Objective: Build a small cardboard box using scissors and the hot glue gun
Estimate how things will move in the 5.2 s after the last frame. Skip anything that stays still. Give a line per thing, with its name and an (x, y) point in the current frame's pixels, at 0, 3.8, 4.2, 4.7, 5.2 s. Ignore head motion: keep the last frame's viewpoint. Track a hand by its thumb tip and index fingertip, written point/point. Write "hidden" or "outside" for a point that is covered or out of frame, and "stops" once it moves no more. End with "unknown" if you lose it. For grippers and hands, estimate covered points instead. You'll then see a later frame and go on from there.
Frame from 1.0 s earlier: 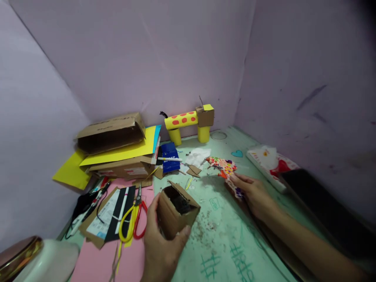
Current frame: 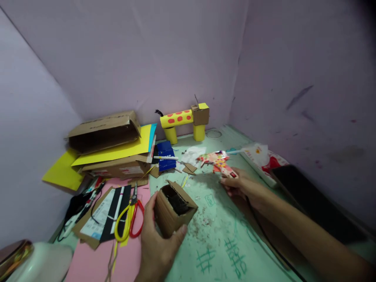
small brown cardboard box: (175, 208) (160, 202) (173, 208) (188, 220) (191, 222)
colorful patterned hot glue gun: (217, 162) (221, 192) (218, 178) (220, 180) (220, 180)
left hand: (181, 219)/(155, 194) (165, 206)/(144, 190) (178, 220)/(154, 194) (187, 229)/(169, 199) (185, 231)/(176, 203)
right hand: (220, 180)/(222, 180) (218, 207)/(220, 216) (221, 184)/(221, 191) (214, 201)/(203, 181) (211, 220)/(194, 199)

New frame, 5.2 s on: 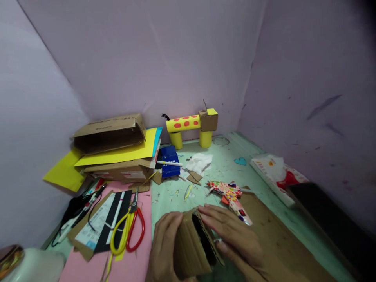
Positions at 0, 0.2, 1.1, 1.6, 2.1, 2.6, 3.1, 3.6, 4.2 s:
small brown cardboard box: (196, 244) (195, 243) (193, 235) (195, 236) (198, 238) (198, 239) (197, 239) (197, 236) (195, 235)
left hand: (188, 251)/(179, 218) (187, 250)/(180, 218) (200, 257)/(178, 210) (201, 257)/(180, 207) (185, 242)/(180, 209) (189, 250)/(184, 213) (188, 250)/(183, 212) (197, 262)/(186, 219) (200, 261)/(180, 212)
right hand: (220, 243)/(202, 218) (218, 246)/(200, 219) (210, 232)/(198, 217) (207, 231)/(196, 212) (207, 237)/(197, 215) (208, 244)/(199, 220) (206, 246)/(203, 229) (216, 256)/(214, 229) (204, 265)/(201, 220)

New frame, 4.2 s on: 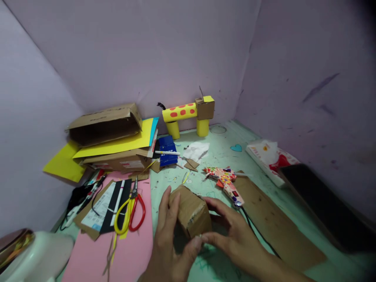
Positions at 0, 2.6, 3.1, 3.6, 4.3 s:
small brown cardboard box: (191, 213) (172, 203) (172, 202) (191, 223) (189, 209)
colorful patterned hot glue gun: (223, 178) hidden (225, 198) (224, 188) (224, 178)
left hand: (195, 234)/(176, 194) (173, 216)/(160, 189) (175, 217)/(156, 187) (180, 228)/(173, 195) (175, 211)/(179, 195)

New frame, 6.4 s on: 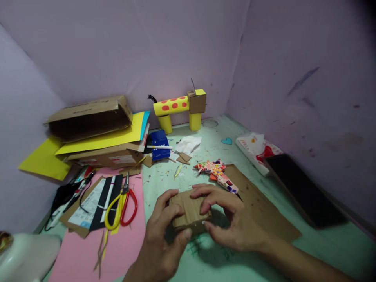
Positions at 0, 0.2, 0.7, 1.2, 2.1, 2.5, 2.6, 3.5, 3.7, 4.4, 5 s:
left hand: (184, 229)/(183, 215) (181, 225)/(178, 212) (176, 229)/(178, 218) (181, 232)/(185, 211) unknown
right hand: (206, 223)/(204, 213) (201, 218)/(205, 196) (194, 234)/(200, 212) (197, 228)/(197, 207) (199, 230)/(201, 210) (200, 226)/(200, 198) (204, 224)/(195, 195) (201, 221)/(207, 205) (200, 219)/(205, 204) (204, 225)/(204, 209) (208, 225)/(205, 210)

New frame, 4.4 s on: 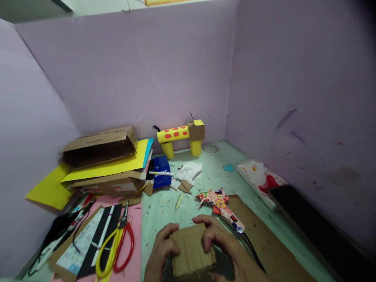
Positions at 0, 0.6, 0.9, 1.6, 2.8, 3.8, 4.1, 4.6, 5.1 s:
small brown cardboard box: (193, 252) (193, 257) (190, 261) (199, 274) outside (192, 242) (195, 249) (193, 250) (205, 224)
right hand: (208, 277)/(207, 254) (213, 277)/(208, 256) (205, 265)/(201, 242) (200, 265)/(200, 237) (207, 281)/(206, 259) (197, 246)/(197, 228) (205, 249)/(203, 234) (201, 260)/(196, 226) (211, 214)/(207, 201)

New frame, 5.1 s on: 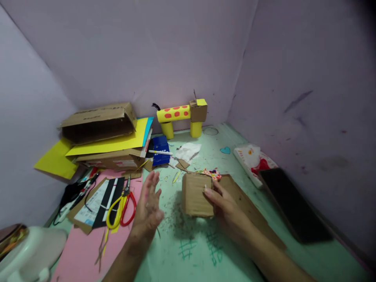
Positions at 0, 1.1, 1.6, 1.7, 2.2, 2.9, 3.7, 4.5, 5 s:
small brown cardboard box: (197, 196) (203, 190) (200, 196) (194, 202) (186, 212) (192, 209) (186, 200) (192, 208) (187, 209)
left hand: (158, 208)/(152, 174) (159, 188)/(153, 206) (188, 226)/(168, 182) (194, 234)/(169, 184) (191, 237)/(171, 184) (174, 234)/(167, 180) (179, 208)/(171, 185) (188, 217)/(178, 189) (180, 210)/(174, 198)
right hand: (204, 188)/(201, 178) (215, 178)/(197, 181) (207, 184)/(195, 185) (201, 190)/(191, 189) (194, 202)/(183, 201) (204, 224)/(198, 183) (196, 212)/(192, 184) (193, 216)/(198, 199) (197, 205)/(197, 199)

